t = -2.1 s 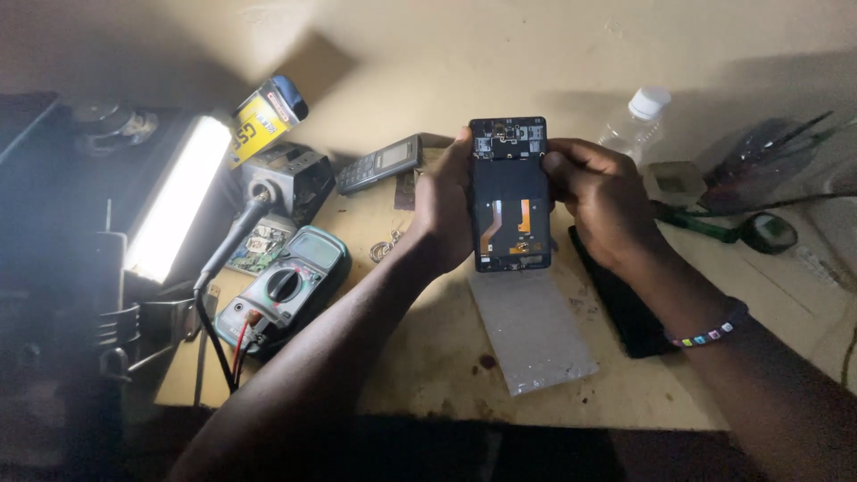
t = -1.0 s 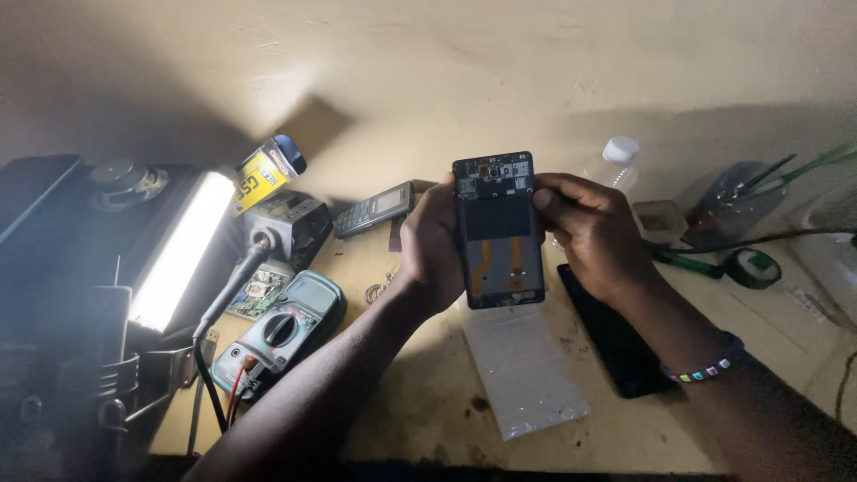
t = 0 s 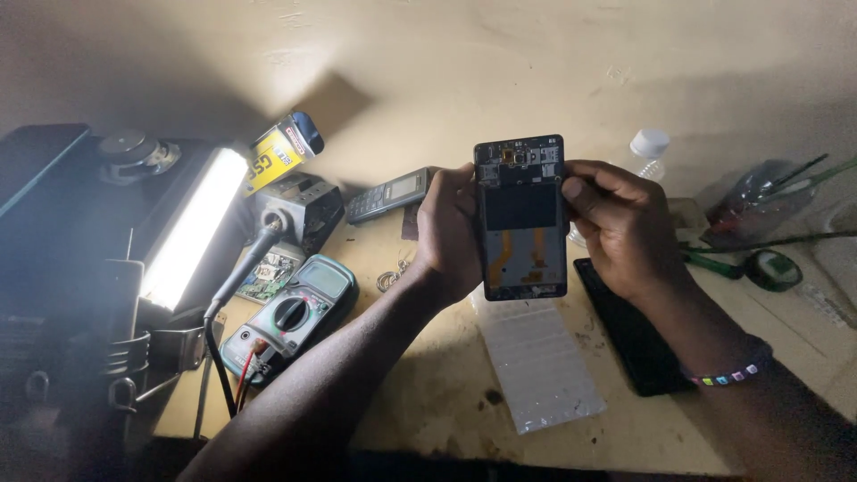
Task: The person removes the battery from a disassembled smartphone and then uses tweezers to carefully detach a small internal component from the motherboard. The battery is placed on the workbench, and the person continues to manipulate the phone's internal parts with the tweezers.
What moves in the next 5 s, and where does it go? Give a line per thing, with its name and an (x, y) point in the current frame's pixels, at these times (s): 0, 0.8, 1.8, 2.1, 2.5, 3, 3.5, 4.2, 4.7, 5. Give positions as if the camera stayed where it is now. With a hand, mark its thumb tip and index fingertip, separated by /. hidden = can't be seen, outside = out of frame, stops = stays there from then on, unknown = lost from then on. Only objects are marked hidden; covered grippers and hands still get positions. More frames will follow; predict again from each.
opened smartphone with exposed circuit board: (521, 218) (521, 217) (474, 176) (510, 215) (530, 239) (549, 253) (553, 262) (545, 257) (544, 254) (523, 231)
metal tweezers: hidden hidden hidden hidden hidden (795, 175) (795, 186) (810, 173) (827, 158) (841, 146)
left hand: (486, 153)/(475, 196) (478, 149)/(502, 184) (417, 118)/(486, 122) (466, 150)/(530, 171) (493, 167)/(555, 195) (547, 167)/(566, 195) (538, 180)/(562, 206) (527, 177)/(557, 198) (528, 172)/(560, 200) (490, 157)/(529, 180)
right hand: (576, 179)/(553, 183) (570, 179)/(548, 185) (573, 174)/(554, 183) (749, 108)/(690, 167) outside (851, 115)/(849, 125) (833, 142)/(821, 146) (832, 155)/(817, 160) (836, 144)/(834, 148) outside

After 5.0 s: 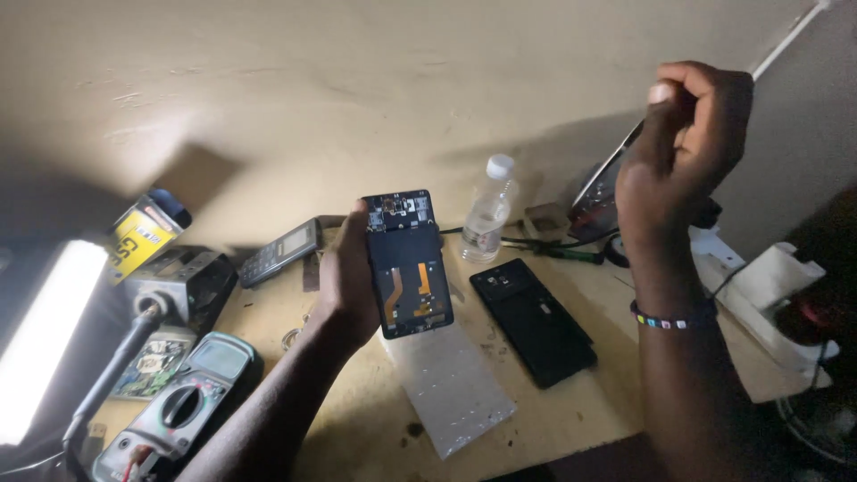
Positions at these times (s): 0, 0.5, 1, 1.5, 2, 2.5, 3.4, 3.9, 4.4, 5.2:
opened smartphone with exposed circuit board: (407, 264) (368, 240) (385, 252) (399, 259) (397, 263) (406, 267) (415, 272) stops
metal tweezers: (613, 158) (443, 239) (458, 205) (415, 214) (421, 215) (407, 229) (413, 237) stops
left hand: (361, 202)/(403, 216) (325, 184)/(379, 194) (340, 195)/(387, 200) (357, 202)/(397, 209) (357, 200)/(389, 219) (368, 207)/(398, 221) (381, 212)/(406, 229) (382, 213)/(412, 229) (376, 213)/(404, 230) (380, 214)/(411, 225)
right hand: (672, 85)/(664, 73) (421, 248)/(413, 228) (443, 209)/(445, 212) (428, 215)/(420, 205) (431, 241)/(402, 208) (416, 234)/(402, 225) (414, 233)/(411, 235) (414, 236)/(413, 238) (409, 238)/(408, 234) (408, 240)/(406, 235)

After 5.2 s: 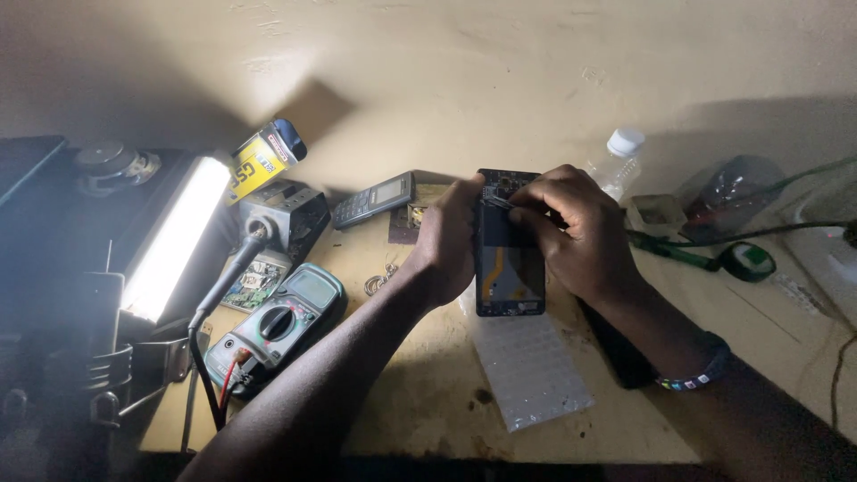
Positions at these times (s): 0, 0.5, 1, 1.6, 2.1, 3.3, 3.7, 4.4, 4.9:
opened smartphone with exposed circuit board: (510, 244) (518, 239) (517, 216) (523, 226) (521, 226) (510, 223) (515, 220) stops
metal tweezers: (514, 206) (551, 200) (594, 207) (589, 199) (588, 198) (590, 196) (607, 200) (622, 199) (619, 195)
left hand: (481, 177)/(511, 193) (490, 171)/(527, 188) (501, 177)/(512, 141) (506, 182)/(522, 152) (506, 184)/(522, 153) (472, 145)/(511, 169) (473, 144)/(505, 166) (475, 149)/(512, 171) (477, 148)/(507, 173)
right hand: (512, 206)/(512, 201) (516, 204)/(520, 195) (517, 198)/(523, 184) (510, 206)/(518, 199) (517, 209)/(521, 203) (542, 187)/(550, 169) (552, 184)/(559, 168) (563, 178)/(568, 162) (560, 178)/(557, 159)

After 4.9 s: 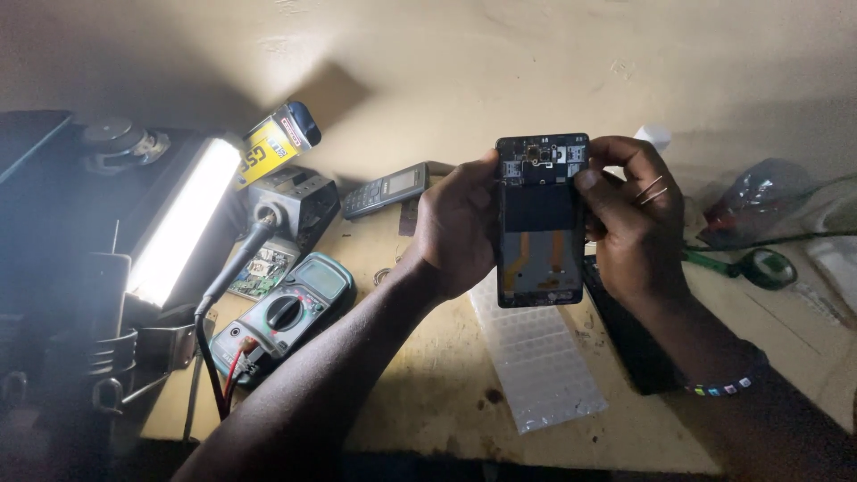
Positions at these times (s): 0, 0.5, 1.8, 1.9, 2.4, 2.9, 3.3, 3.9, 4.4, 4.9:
opened smartphone with exposed circuit board: (541, 221) (545, 228) (518, 334) (518, 334) (518, 334) (521, 338) (529, 340) stops
metal tweezers: (648, 195) hidden (542, 258) hidden hidden hidden hidden (569, 226) (601, 205) (584, 234)
left hand: (504, 140)/(535, 168) (498, 160)/(522, 174) (554, 200)/(516, 236) (545, 195)/(511, 230) (441, 247)/(440, 255) (448, 258)/(479, 274) (450, 275)/(477, 277) (466, 271)/(459, 269) (474, 273)/(467, 276) (470, 278)/(468, 279)
right hand: (586, 176)/(583, 156) (578, 176)/(568, 154) (535, 272)/(533, 265) (539, 249)/(535, 247) (533, 245)/(527, 243) (540, 280)/(533, 265) (531, 268)/(535, 268) (560, 217)/(541, 170) (568, 197)/(569, 168) (528, 243)/(512, 235)

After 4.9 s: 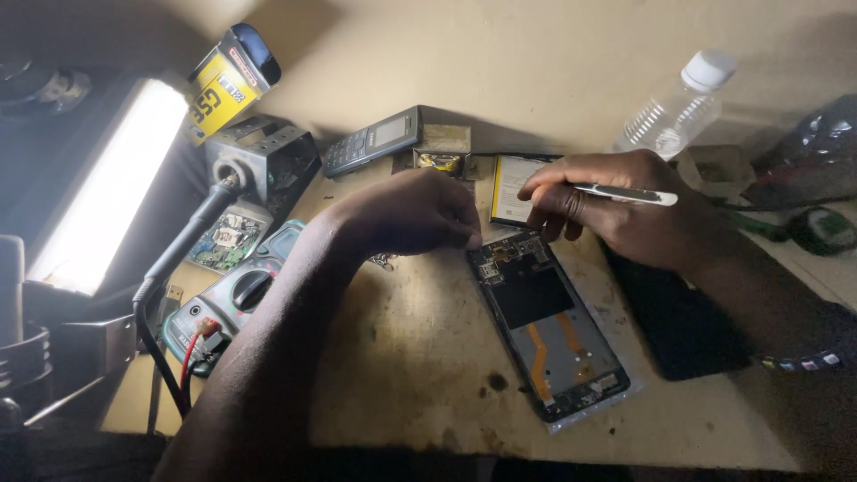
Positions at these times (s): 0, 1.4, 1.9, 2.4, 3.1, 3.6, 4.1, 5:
opened smartphone with exposed circuit board: (542, 320) (547, 324) (550, 314) (591, 257) (607, 240) (597, 232) stops
metal tweezers: (613, 193) (580, 240) (582, 231) (666, 142) (696, 144) stops
left hand: (473, 245)/(471, 246) (474, 239)/(468, 242) (483, 230)/(480, 237) (508, 239)/(536, 224) (536, 238)/(550, 226) stops
right hand: (543, 205)/(524, 195) (533, 277)/(504, 224) (534, 272)/(507, 206) (595, 187)/(593, 134) (600, 173)/(615, 123) (599, 169)/(613, 121) stops

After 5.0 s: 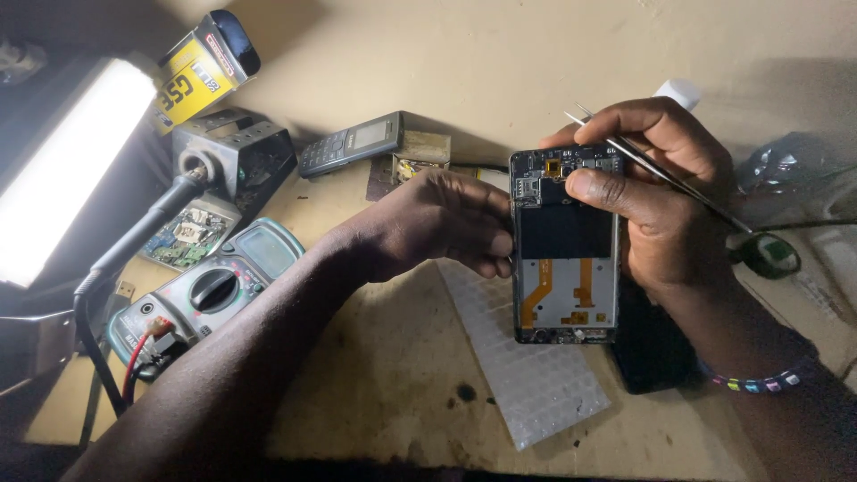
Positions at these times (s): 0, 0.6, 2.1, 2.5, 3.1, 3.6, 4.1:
left hand: (505, 243)/(524, 232) (506, 249)/(525, 233) (513, 213)/(531, 239) stops

